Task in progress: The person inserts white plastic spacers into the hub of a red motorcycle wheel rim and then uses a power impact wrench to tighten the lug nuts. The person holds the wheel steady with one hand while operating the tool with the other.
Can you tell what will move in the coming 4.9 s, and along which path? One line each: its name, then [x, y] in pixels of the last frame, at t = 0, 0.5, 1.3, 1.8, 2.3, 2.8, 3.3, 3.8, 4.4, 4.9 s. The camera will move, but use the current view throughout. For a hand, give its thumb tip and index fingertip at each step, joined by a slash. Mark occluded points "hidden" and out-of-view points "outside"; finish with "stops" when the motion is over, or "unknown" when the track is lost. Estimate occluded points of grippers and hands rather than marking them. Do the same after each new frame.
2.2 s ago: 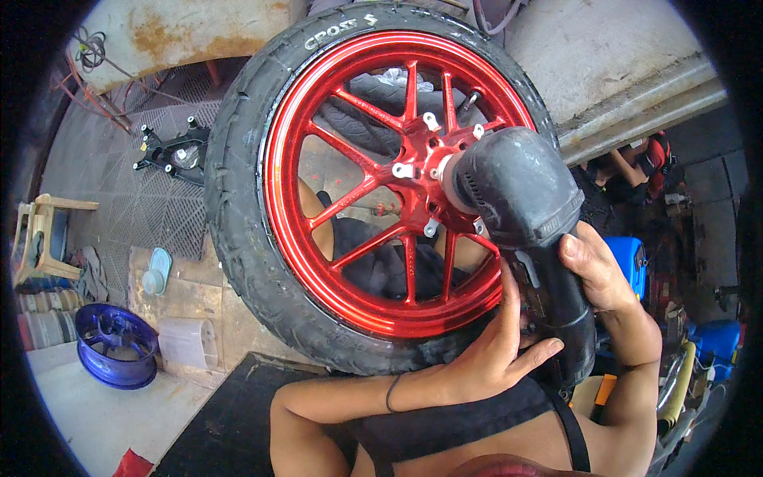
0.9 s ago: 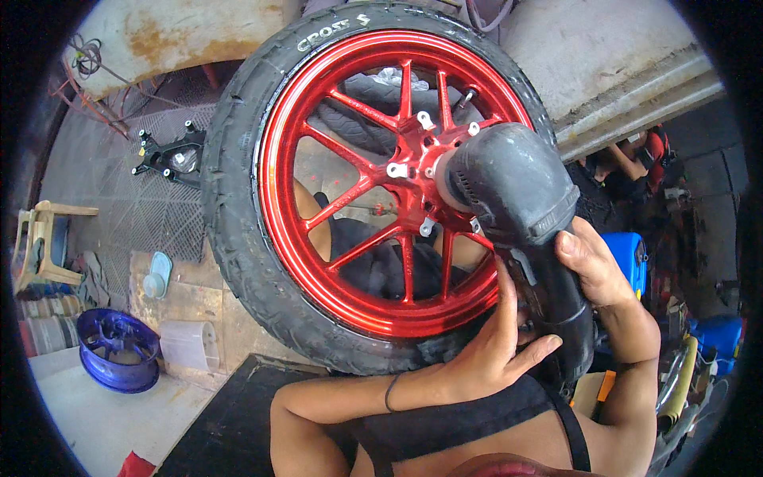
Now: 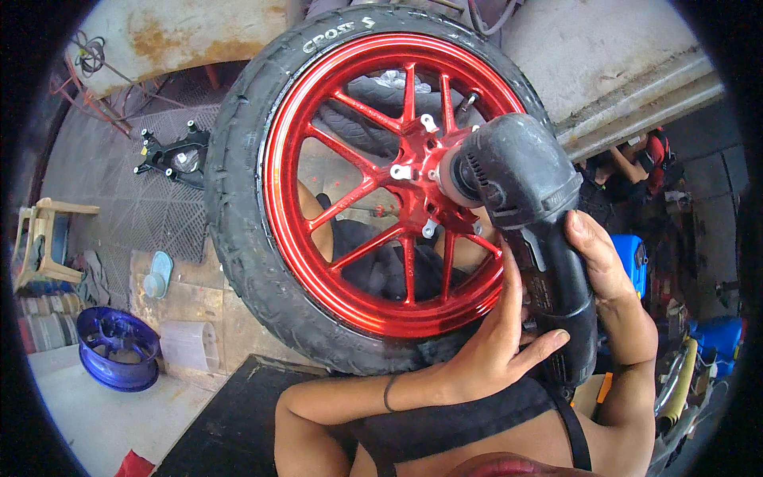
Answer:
black power sander: [539, 234] [534, 236] [541, 232] [539, 232] [531, 232] [532, 241] [539, 258] [536, 261] [621, 266] [644, 253]
left hand: [553, 333]/[503, 239] [550, 331]/[501, 242] [557, 331]/[504, 235] [555, 329]/[501, 233] [549, 326]/[496, 235] [551, 336]/[499, 245] [547, 351]/[498, 266] [546, 354]/[497, 269] [570, 373]/[582, 288] [460, 260]/[467, 237]
right hand: [573, 208]/[520, 222] [573, 204]/[522, 226] [575, 201]/[522, 228] [571, 203]/[516, 223] [565, 201]/[516, 218] [567, 221]/[514, 227] [567, 248]/[516, 242] [565, 253]/[517, 247] [641, 287]/[599, 244] [595, 280]/[594, 266]

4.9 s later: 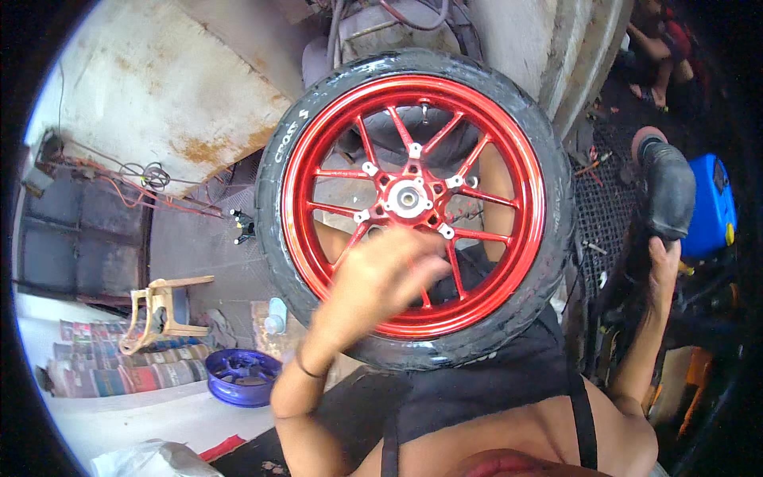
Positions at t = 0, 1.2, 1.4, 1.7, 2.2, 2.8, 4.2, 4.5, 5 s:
red motorcycle wheel with tire: [414, 205] [410, 207] [407, 211] [401, 205] [444, 169] [417, 195] stops
black power sander: [668, 193] [577, 259] [605, 282] [605, 282] [605, 282] [605, 282] [593, 255] [684, 232] [619, 161]
left hand: [436, 266]/[437, 244] [360, 194]/[380, 166] [354, 198]/[363, 175] [342, 193]/[346, 173] [396, 217]/[367, 198] [392, 240]/[378, 229] [547, 346]/[547, 308] [618, 354]/[608, 256] [593, 318]/[559, 221]
right hand: [654, 235]/[655, 215] [551, 278]/[564, 265] [557, 259]/[564, 238] [553, 267]/[544, 232] [587, 55]/[558, 42] [454, 47]/[444, 64] [594, 243]/[596, 235] [714, 251]/[677, 166] [679, 162]/[579, 112]

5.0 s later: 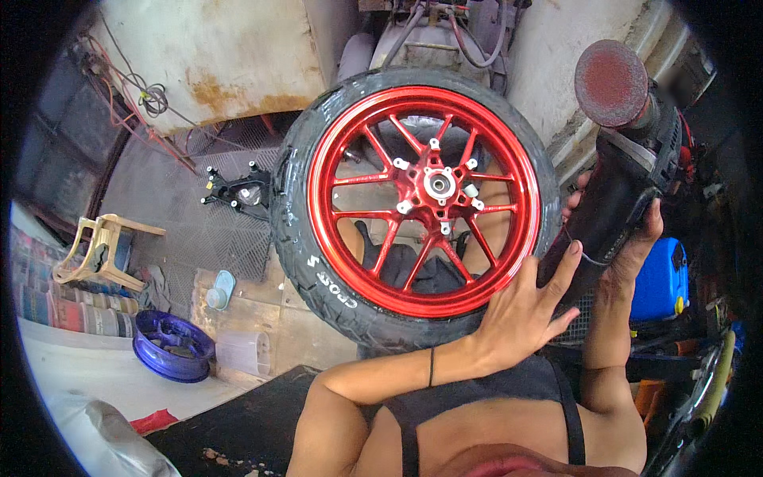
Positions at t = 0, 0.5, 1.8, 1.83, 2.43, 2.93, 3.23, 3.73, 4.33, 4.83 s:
black power sander: [614, 197] [576, 201] [515, 220] [516, 220] [514, 219] [516, 220] [518, 220] [513, 219] [514, 225] [516, 225]
left hand: [570, 323]/[557, 237] [563, 339]/[534, 246] [534, 312]/[480, 225] [535, 312]/[479, 224] [537, 315]/[475, 223] [538, 314]/[475, 224] [539, 315]/[478, 224] [535, 314]/[472, 223] [531, 315]/[479, 232] [532, 313]/[477, 232]
right hand: [655, 201]/[591, 162] [620, 169]/[547, 182] [508, 169]/[492, 205] [508, 169]/[492, 206] [506, 170]/[492, 205] [505, 168]/[491, 203] [508, 172]/[494, 209] [503, 168]/[488, 205] [502, 177]/[485, 217] [505, 177]/[486, 215]

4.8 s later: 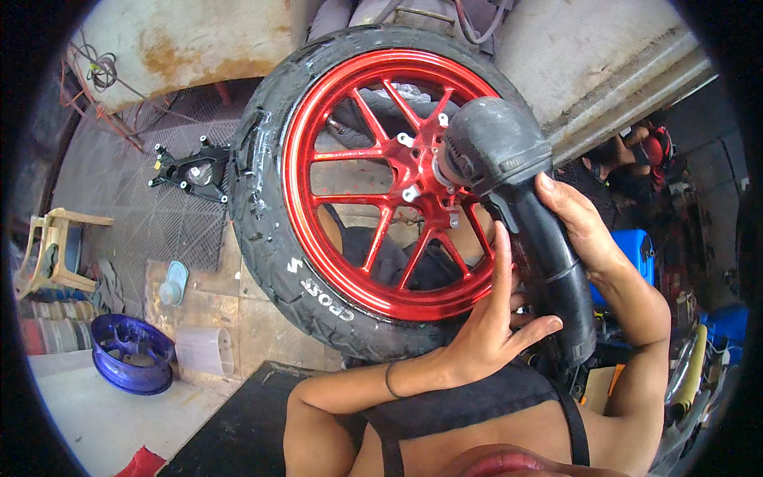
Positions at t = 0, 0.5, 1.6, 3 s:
left hand: [556, 318]/[493, 226] [555, 321]/[491, 227] [559, 331]/[504, 231] [548, 333]/[489, 233]
right hand: [541, 171]/[504, 208] [542, 172]/[505, 207] [561, 182]/[522, 206] [547, 186]/[508, 206]

